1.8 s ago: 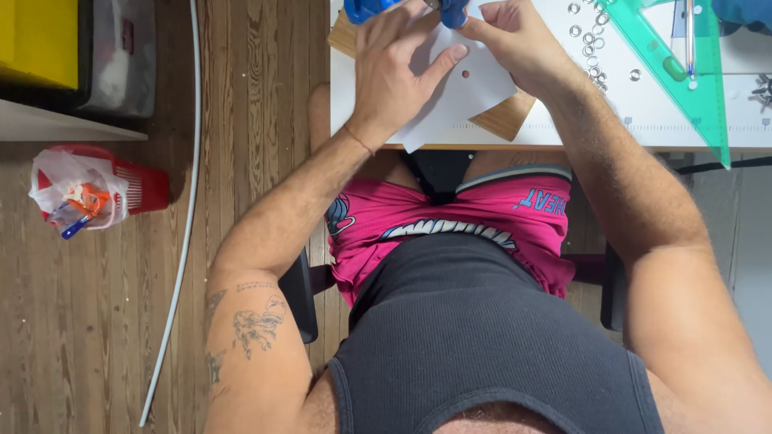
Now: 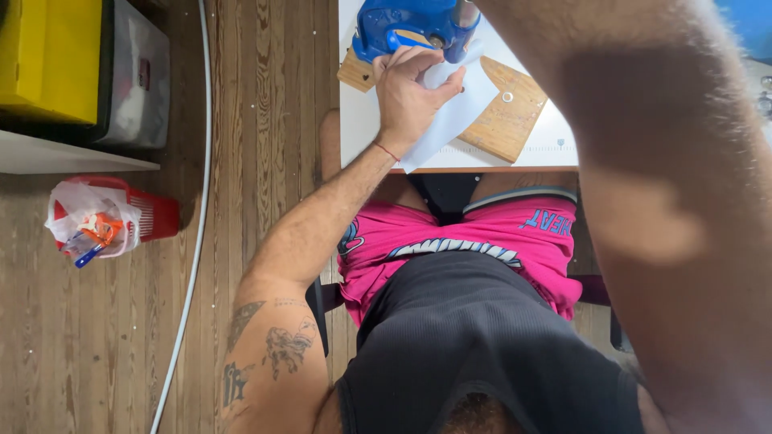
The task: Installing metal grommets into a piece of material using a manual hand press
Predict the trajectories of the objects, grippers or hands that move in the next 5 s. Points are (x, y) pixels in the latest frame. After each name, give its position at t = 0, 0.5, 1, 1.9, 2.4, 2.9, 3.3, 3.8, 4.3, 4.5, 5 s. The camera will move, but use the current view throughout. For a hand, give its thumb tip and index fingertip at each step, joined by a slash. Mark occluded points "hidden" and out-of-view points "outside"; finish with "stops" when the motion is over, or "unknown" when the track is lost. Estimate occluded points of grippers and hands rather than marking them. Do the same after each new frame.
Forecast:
white sheet with punched holes: (456, 111) (455, 106) (445, 116) (456, 114) (458, 117) (473, 163) (504, 212) (504, 195) (458, 161) (456, 154) (468, 152)
metal lever of the blue hand press: hidden hidden (559, 1) outside outside hidden hidden hidden hidden hidden hidden
left hand: (462, 71)/(447, 65) (461, 73)/(445, 63) (454, 77)/(436, 73) (466, 77)/(445, 64) (463, 85)/(452, 57) (465, 144)/(464, 125) (354, 120)/(354, 122) (482, 195)/(469, 197) (429, 146)/(434, 160) (431, 144)/(439, 162) (456, 159)/(468, 154)

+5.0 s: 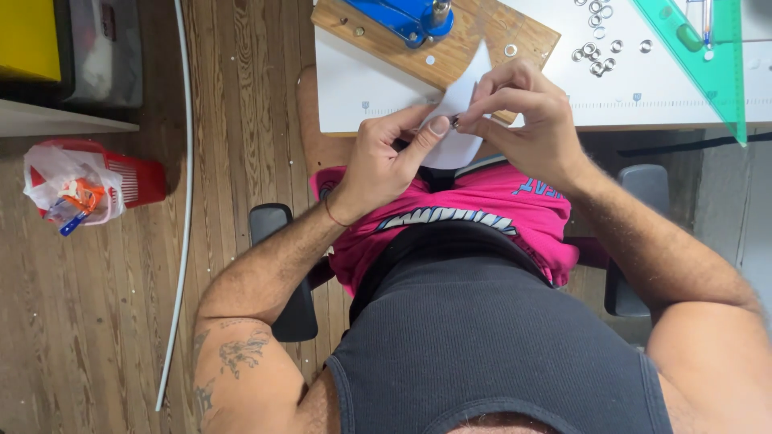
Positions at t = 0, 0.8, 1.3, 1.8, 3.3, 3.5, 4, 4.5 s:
white sheet with punched holes: (461, 115) (460, 135) (453, 107) (446, 92) (456, 63) (451, 68) (451, 65) (442, 70)
silver metal grommet: (456, 121) (453, 133) (450, 142) hidden hidden hidden hidden hidden
thin silver washer ring: (510, 49) (510, 49) (510, 49) (510, 49) (510, 49) (510, 49) (522, 106) hidden
left hand: (445, 124)/(460, 117) (450, 144)/(455, 130) (449, 153)/(448, 151) (456, 198)/(463, 168) (454, 14)/outside (454, 9)/outside (453, 4)/outside (457, 17)/outside
right hand: (459, 122)/(465, 118) (469, 124)/(485, 112) (451, 168)/(445, 137) (463, 154)/(456, 153) outside outside (534, 109)/(523, 105) outside

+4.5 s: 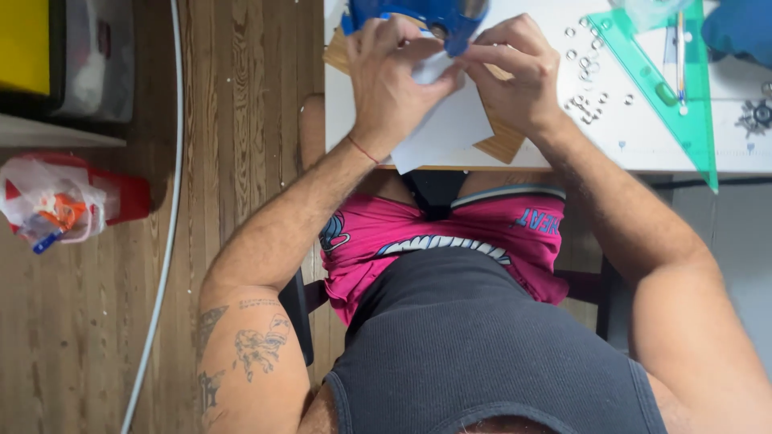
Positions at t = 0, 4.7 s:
white sheet with punched holes: (446, 115) (434, 93)
left hand: (462, 68)/(442, 50) (392, 63)/(380, 48)
right hand: (458, 53)/(461, 52) outside

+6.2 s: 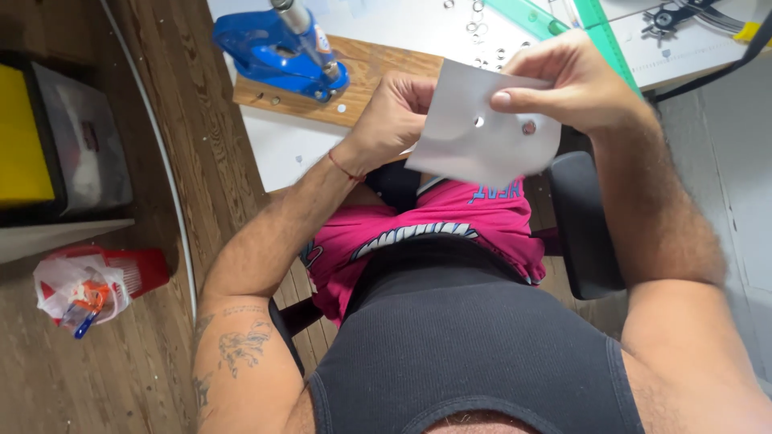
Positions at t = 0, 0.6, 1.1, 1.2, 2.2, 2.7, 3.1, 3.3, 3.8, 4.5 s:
white sheet with punched holes: (485, 127) (424, 127) (426, 124) (422, 123) (357, 99) (368, 95) (355, 92) (358, 90) (356, 88) (358, 95)
silver metal grommet: (528, 127) (457, 124) (456, 120) (454, 119) (371, 58) (374, 58) (364, 53) stops
silver metal grommet: (479, 121) (408, 123) (409, 117) (407, 116) hidden hidden hidden hidden hidden hidden
left hand: (469, 126)/(476, 107) (397, 118)/(398, 109) (399, 111)/(398, 89) (398, 111)/(396, 89) (315, 62)/(283, 63) (322, 70)/(311, 53) (336, 69)/(317, 61) (335, 70)/(318, 63) (333, 68)/(313, 67) (335, 73)/(320, 63)
right hand: (494, 104)/(495, 103) (421, 105)/(422, 102) (416, 98)/(418, 96) (416, 98)/(418, 96) (337, 52)/(341, 30) (341, 39)/(352, 38) unknown

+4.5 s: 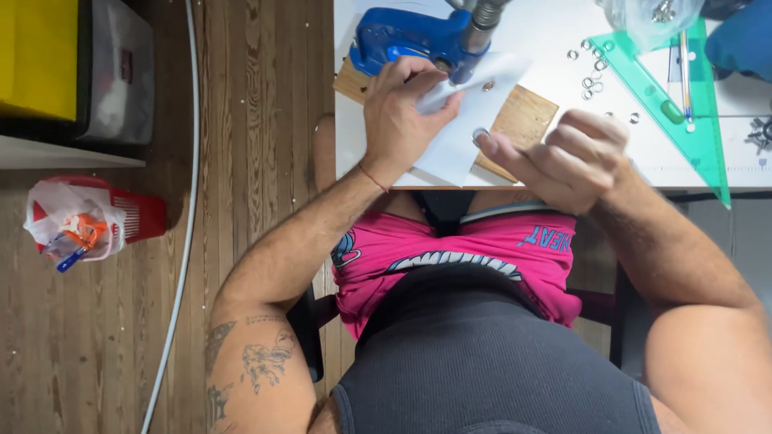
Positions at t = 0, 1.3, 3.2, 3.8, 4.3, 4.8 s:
white sheet with punched holes: (464, 121) (456, 144) (452, 113) (452, 113) (452, 113) (450, 124)
left hand: (454, 94)/(445, 81) (462, 95)/(449, 67) (430, 16)/(428, 9) outside/(387, 36) outside (434, 102)/(423, 116)
right hand: (495, 134)/(491, 138) (464, 90)/(467, 82) outside outside/(762, 90) unknown

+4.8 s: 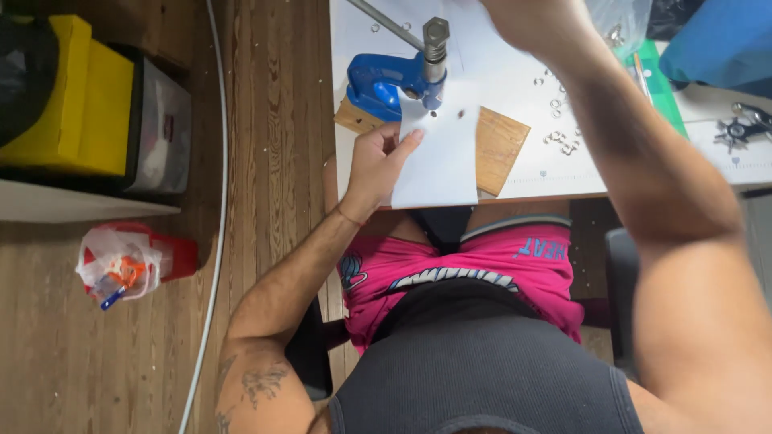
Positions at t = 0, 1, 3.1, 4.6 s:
white sheet with punched holes: (437, 151) (552, 203) (296, 20) hidden
silver metal grommet: (461, 113) (585, 205) hidden hidden
silver metal grommet: (433, 115) (531, 225) hidden hidden
left hand: (419, 132)/(412, 145) (486, 201)/(480, 202) outside (442, 124)/(428, 110)
right hand: outside/(518, 57) (571, 206)/(569, 215) (514, 143)/(496, 134) (449, 101)/(449, 105)

